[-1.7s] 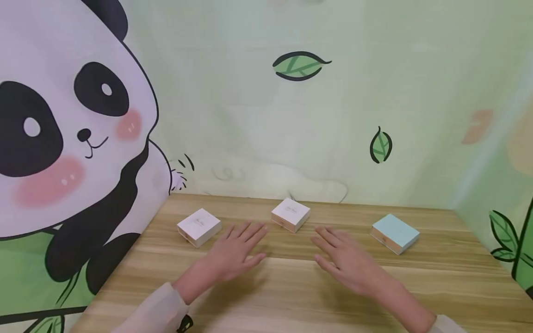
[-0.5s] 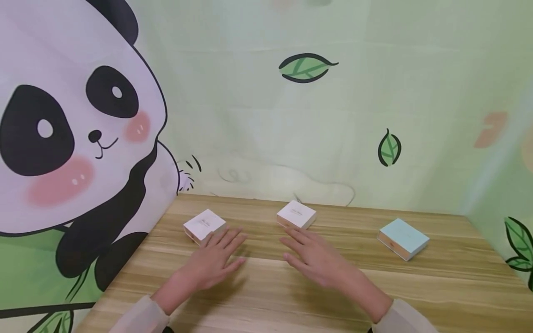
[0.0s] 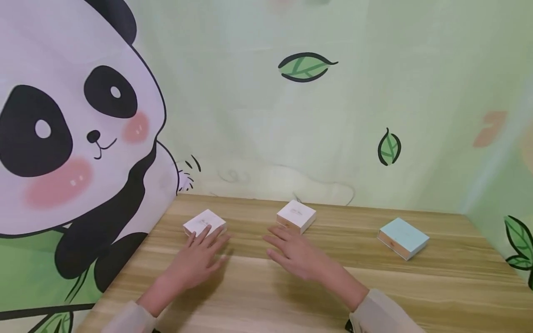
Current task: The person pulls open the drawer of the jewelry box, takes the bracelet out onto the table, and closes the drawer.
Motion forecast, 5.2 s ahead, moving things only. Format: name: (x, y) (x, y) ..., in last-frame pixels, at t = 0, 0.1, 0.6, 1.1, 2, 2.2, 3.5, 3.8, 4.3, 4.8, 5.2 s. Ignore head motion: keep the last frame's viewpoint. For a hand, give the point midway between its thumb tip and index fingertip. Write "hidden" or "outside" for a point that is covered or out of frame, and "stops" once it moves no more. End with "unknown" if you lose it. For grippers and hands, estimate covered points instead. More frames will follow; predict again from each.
left hand: (227, 240) (224, 238) (212, 229) (212, 224) (207, 229) (204, 229) (211, 229) (207, 228) (212, 224) (208, 223) (213, 219)
right hand: (262, 238) (258, 237) (245, 235) (236, 234) (230, 226) stops

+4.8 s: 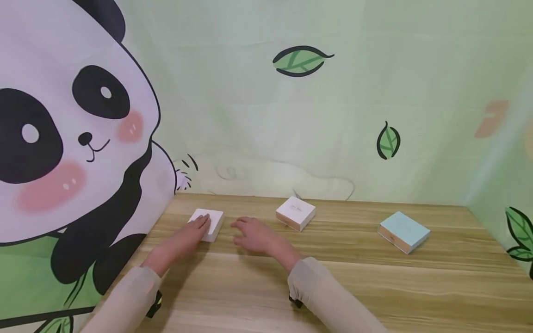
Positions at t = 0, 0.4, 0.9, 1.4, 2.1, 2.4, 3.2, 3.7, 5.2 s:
white jewelry box with drawer: (206, 225) (207, 224) (207, 224) (204, 223) (209, 223) (209, 223) (209, 223) (211, 224) (216, 223)
left hand: (206, 222) (212, 218) (213, 218) (209, 222) (207, 223) (217, 218) stops
right hand: (233, 226) (232, 226) (227, 225) (227, 225) (229, 221) (227, 218) (226, 216) (234, 218) (254, 218)

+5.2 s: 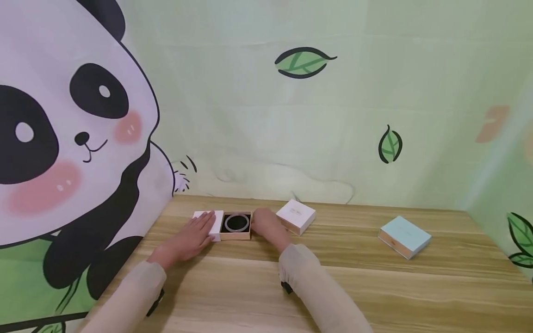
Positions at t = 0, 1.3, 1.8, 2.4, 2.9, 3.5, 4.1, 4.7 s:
pale purple bangle bracelet: (236, 223) (232, 222) (232, 221) (232, 221) (236, 222) (228, 240) (225, 255) (223, 257)
right hand: (254, 221) (227, 217) (225, 218) (226, 221) (230, 221) (221, 237) (218, 252) (216, 253)

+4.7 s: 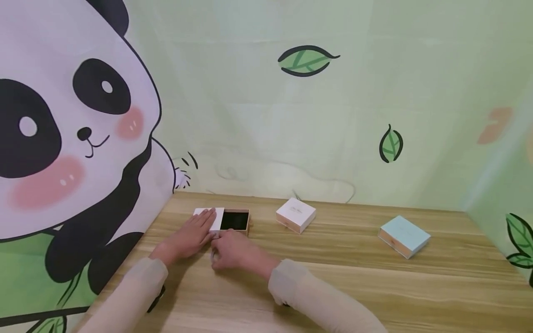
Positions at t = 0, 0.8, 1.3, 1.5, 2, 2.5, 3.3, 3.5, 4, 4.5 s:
right hand: (217, 250) (216, 251) (236, 230) (248, 229) (245, 228) (239, 226) (227, 227) (225, 228) (226, 224) (237, 223)

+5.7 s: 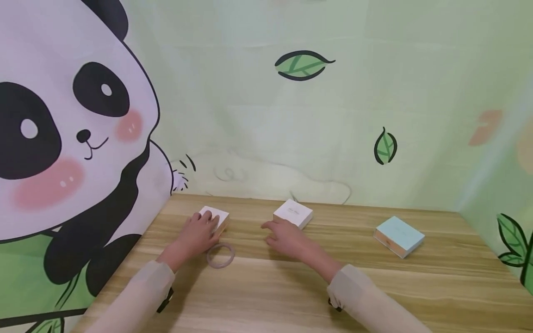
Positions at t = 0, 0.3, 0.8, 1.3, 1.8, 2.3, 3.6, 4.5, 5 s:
left hand: (220, 220) (219, 223) (224, 230) (221, 224) (220, 220) (217, 220) (231, 251) (275, 243) (290, 233)
right hand: (262, 228) (265, 227) (265, 227) (267, 228) (265, 228) (271, 228) (307, 235) (318, 235) (320, 229)

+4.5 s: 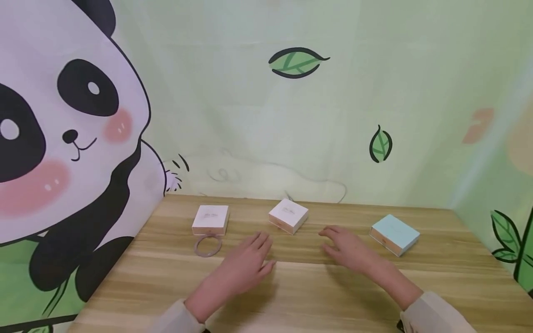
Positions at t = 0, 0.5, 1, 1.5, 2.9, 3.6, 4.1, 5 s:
left hand: (270, 243) (285, 233) (293, 219) (295, 211) (288, 217) (282, 220) (289, 211) (287, 219)
right hand: (313, 234) (316, 228) (310, 227) (308, 228) (309, 224) (306, 224) (307, 227) (311, 227)

